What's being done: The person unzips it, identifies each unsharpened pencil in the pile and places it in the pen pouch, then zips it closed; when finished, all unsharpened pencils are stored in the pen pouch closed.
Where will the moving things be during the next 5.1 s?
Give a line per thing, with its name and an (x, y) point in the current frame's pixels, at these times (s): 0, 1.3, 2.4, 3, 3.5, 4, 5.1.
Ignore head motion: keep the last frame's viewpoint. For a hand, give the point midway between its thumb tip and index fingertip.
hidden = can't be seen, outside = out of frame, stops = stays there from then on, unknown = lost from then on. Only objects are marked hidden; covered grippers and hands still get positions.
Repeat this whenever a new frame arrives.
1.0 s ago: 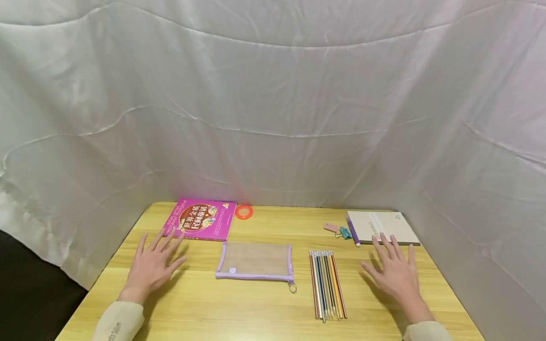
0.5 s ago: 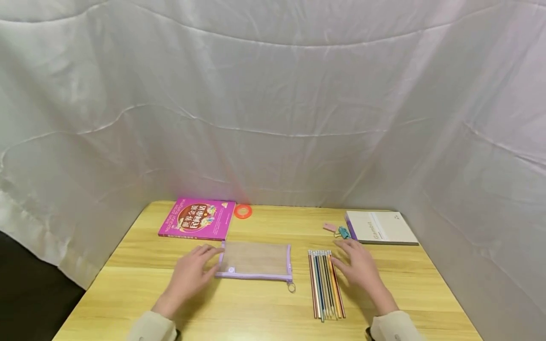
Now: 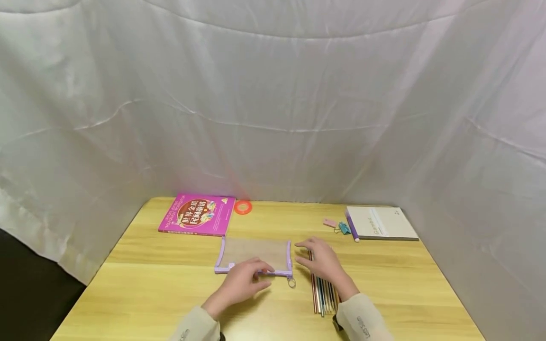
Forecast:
left hand: (274, 279) (293, 291) (285, 281) (260, 282) (211, 278) (211, 278) (242, 272)
right hand: (298, 253) (289, 261) stops

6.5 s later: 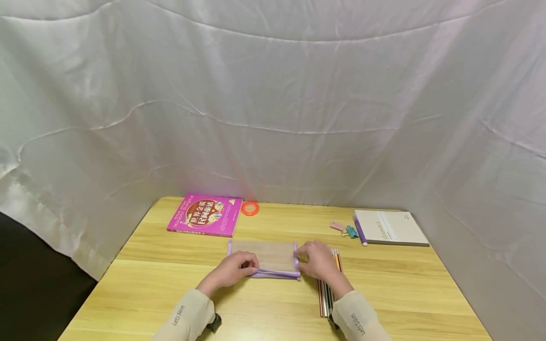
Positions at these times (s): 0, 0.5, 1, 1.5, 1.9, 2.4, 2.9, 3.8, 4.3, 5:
mesh pen pouch with purple zipper: (264, 260) (264, 263) (261, 266) (255, 270) stops
red striped pencil: hidden (345, 283) (345, 283) (345, 283) (344, 282) (347, 283) (347, 285) (345, 266) (324, 259) (289, 254)
left hand: (259, 270) (263, 273) (268, 273) (270, 273) (270, 274) (265, 271) stops
right hand: (297, 260) (328, 247) (345, 257) (342, 263) (342, 265) (344, 266) (345, 266) (352, 244) (332, 239) (299, 232)

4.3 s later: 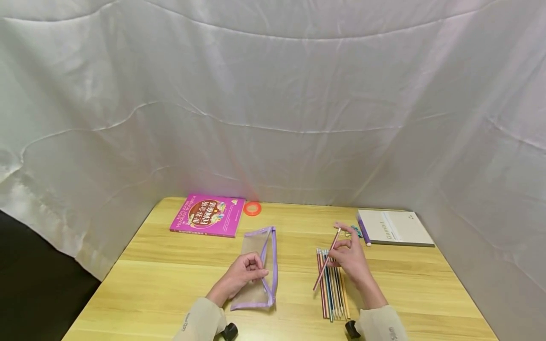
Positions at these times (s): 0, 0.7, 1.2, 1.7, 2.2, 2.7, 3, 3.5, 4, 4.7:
red striped pencil: (327, 260) (291, 255) (283, 255) (276, 257) (270, 264) (269, 266) (269, 266) (268, 265) (269, 266) (256, 272)
right hand: (335, 239) (302, 232) (291, 234) (281, 242) (273, 247) (274, 248) (278, 246) (330, 241) (347, 260) (344, 265)

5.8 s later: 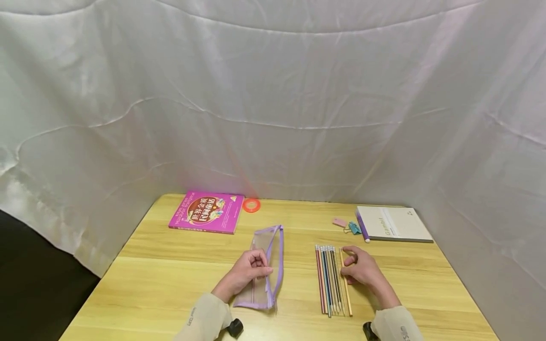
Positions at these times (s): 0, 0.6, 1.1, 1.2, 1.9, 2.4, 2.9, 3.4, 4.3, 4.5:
yellow pencil: (346, 281) (345, 279) (340, 272) (337, 269) (298, 263) (288, 262) (288, 253) (276, 262) (272, 267) (272, 269)
right hand: (343, 261) (345, 258) (343, 251) (341, 248) (305, 239) (295, 239) (297, 230) (282, 245) (279, 252) (280, 252)

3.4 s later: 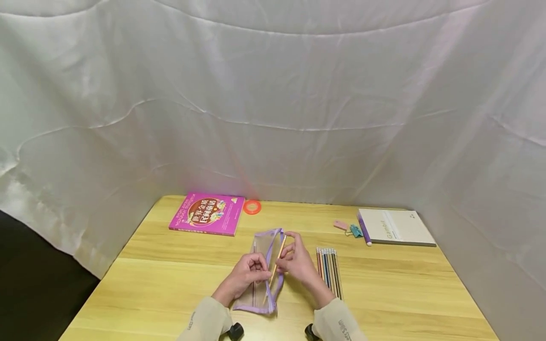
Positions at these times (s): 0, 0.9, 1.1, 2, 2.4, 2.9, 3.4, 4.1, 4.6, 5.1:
right hand: (282, 247) (279, 254) (280, 255) (329, 258) (328, 262) (329, 265) (329, 263) (325, 263) (326, 261) (325, 244)

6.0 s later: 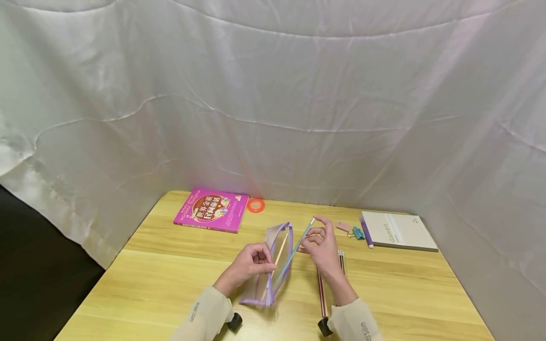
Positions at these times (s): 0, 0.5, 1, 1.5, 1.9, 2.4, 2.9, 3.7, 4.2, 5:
light blue pencil: (294, 251) (287, 257) (282, 265) (283, 266) (282, 269) stops
right hand: (309, 229) (295, 241) (292, 245) (292, 247) (294, 249) (290, 251) (298, 247) (322, 260) stops

